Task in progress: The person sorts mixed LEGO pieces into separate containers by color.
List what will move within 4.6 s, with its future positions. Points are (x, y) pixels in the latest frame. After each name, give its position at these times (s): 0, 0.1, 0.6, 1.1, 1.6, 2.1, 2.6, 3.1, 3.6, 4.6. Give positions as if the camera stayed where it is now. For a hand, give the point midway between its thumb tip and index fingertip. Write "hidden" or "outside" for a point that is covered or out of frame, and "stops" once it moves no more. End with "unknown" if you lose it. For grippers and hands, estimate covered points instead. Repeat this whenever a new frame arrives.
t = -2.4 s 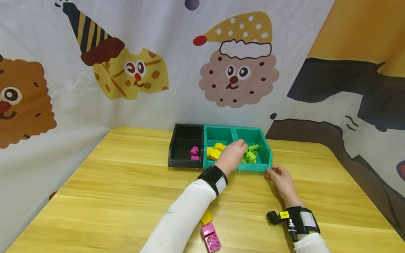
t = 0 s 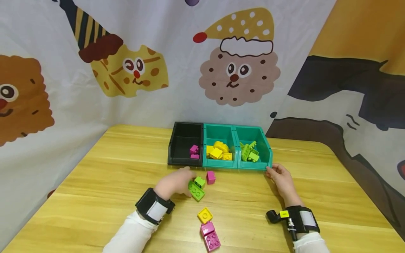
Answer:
long flat green brick: (196, 191) (196, 191) (196, 190) (189, 186) (192, 174) (229, 145) (241, 144) (243, 149) (245, 153) (245, 153)
left hand: (196, 189) (196, 188) (194, 190) (185, 188) (192, 175) (230, 144) (245, 144) (243, 149) (249, 155) (216, 171)

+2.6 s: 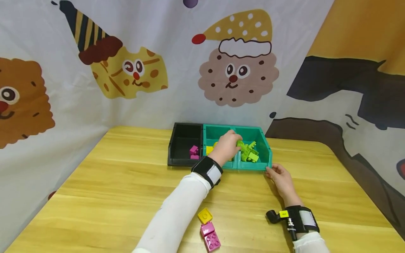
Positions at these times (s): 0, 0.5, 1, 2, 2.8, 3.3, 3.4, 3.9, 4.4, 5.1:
long flat green brick: (240, 145) (243, 149) (245, 154) (245, 154) (245, 154) (245, 154) (245, 154) (245, 154) (245, 154) hidden
small green brick: (201, 183) (201, 183) (201, 183) (201, 183) (204, 181) (202, 181) (202, 180) (208, 166) (234, 149) hidden
left hand: (244, 145) (243, 149) (248, 156) (216, 171) (209, 184) (207, 184) (206, 183) (214, 168) (239, 150) (251, 147)

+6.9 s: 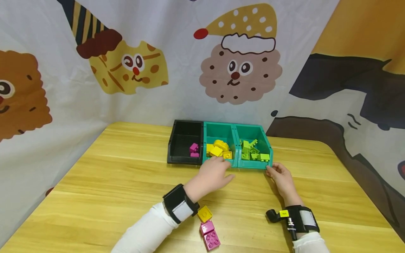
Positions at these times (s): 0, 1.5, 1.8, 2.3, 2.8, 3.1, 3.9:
small pink brick: hidden hidden (212, 178) (205, 170) (186, 151) (185, 151) hidden
left hand: (235, 171) (216, 179) (215, 180) (208, 173) (191, 151) (187, 149) (194, 154)

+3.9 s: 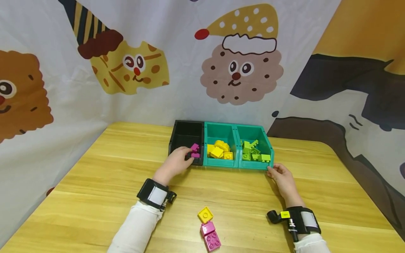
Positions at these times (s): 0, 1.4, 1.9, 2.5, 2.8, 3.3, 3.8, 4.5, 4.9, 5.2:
square yellow brick: (205, 215) (205, 215) (210, 215) (211, 214) (210, 205) (212, 171) (215, 149) hidden hidden hidden
left hand: (195, 154) (212, 219) (213, 220) (214, 219) (214, 210) (218, 173) (220, 148) (220, 149) (224, 161) (222, 173)

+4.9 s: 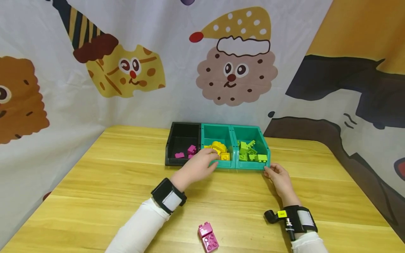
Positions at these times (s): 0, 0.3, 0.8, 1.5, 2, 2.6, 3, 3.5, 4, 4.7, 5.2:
tall pink brick: (205, 229) (205, 229) (205, 229) (205, 229) (210, 231) (210, 225) (218, 201) (201, 159) hidden hidden hidden
left hand: (221, 162) (219, 174) (225, 200) (219, 242) (214, 240) (214, 234) (227, 207) (208, 161) (190, 147) (190, 148) (200, 145)

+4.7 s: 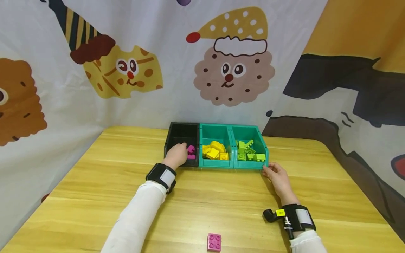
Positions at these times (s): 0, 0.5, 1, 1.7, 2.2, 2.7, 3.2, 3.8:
flat pink six-stud brick: (214, 242) (214, 242) (214, 242) (214, 242) (215, 247) (216, 244) (208, 201) hidden
left hand: (189, 148) (198, 145) (227, 198) (227, 251) outside outside (214, 204) (187, 149)

